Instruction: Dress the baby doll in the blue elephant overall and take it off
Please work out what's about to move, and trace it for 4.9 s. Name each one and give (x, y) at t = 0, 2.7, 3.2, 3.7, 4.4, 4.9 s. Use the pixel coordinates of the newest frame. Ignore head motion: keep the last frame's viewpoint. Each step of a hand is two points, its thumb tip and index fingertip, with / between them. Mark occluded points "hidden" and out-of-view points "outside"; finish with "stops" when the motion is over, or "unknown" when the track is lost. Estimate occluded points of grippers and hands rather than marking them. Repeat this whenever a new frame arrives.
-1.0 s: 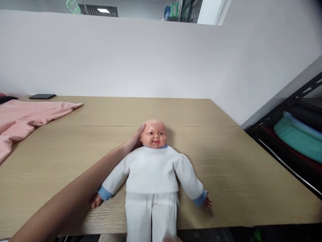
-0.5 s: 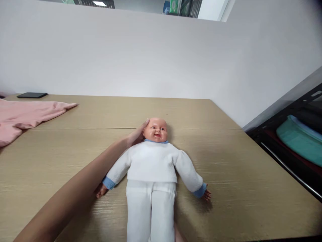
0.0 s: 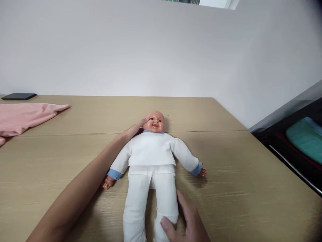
baby doll in white outfit: (152, 162) (152, 177) stops
left hand: (149, 116)/(154, 125) outside unknown

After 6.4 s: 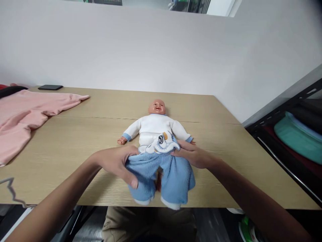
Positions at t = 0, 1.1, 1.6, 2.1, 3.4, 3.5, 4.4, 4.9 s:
blue elephant overall: (160, 166) (159, 178) (158, 175) (160, 186) (151, 191) (153, 188) (154, 173) (158, 174)
left hand: (143, 185)/(140, 172) (136, 201)/(153, 184) (149, 167)/(150, 165) (145, 180)/(148, 167) (140, 187)/(140, 173) (138, 183)/(138, 170) (133, 156)/(132, 157) (163, 181)/(160, 170)
right hand: (164, 156)/(162, 155) (165, 177)/(152, 167) (151, 170)/(152, 163) (155, 181)/(153, 169) (151, 187)/(146, 172) (151, 182)/(148, 172) (169, 167)/(170, 166) (171, 179)/(169, 166)

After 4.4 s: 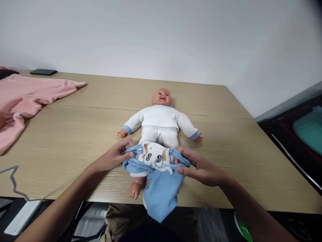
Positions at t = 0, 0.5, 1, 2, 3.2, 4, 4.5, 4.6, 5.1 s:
blue elephant overall: (158, 173) (162, 176) (163, 176) (168, 168) (171, 178) (172, 171) (171, 170) (170, 169) (166, 163)
left hand: (135, 153)/(133, 153) (169, 186)/(164, 172) (155, 178)/(171, 168) (170, 175)/(164, 171) (170, 182)/(187, 163) (163, 176)/(174, 166) (163, 183)/(177, 163) (163, 181)/(176, 163) (172, 165)/(168, 163)
right hand: (175, 169)/(176, 166) (177, 183)/(175, 166) (179, 174)/(169, 169) (178, 171)/(180, 166) (179, 189)/(181, 172) (186, 181)/(185, 174) (187, 182)/(186, 166) (186, 179)/(184, 165) (182, 158)/(181, 153)

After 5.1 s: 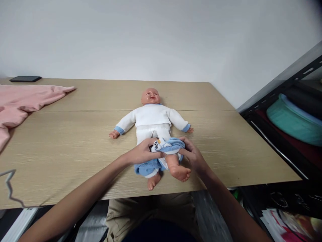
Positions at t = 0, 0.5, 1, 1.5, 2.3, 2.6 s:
blue elephant overall: (161, 154) (159, 159) (157, 149) (153, 144) (154, 133) (157, 136)
left hand: (166, 154)/(163, 154) (145, 164)/(141, 152) (139, 149)/(139, 149) (137, 137)/(137, 134) (146, 116)/(142, 118) (141, 128)/(139, 127)
right hand: (175, 148)/(174, 144) (176, 153)/(176, 151) (169, 131)/(169, 133) (163, 129)/(164, 128) (164, 115)/(167, 117) (169, 129)/(172, 131)

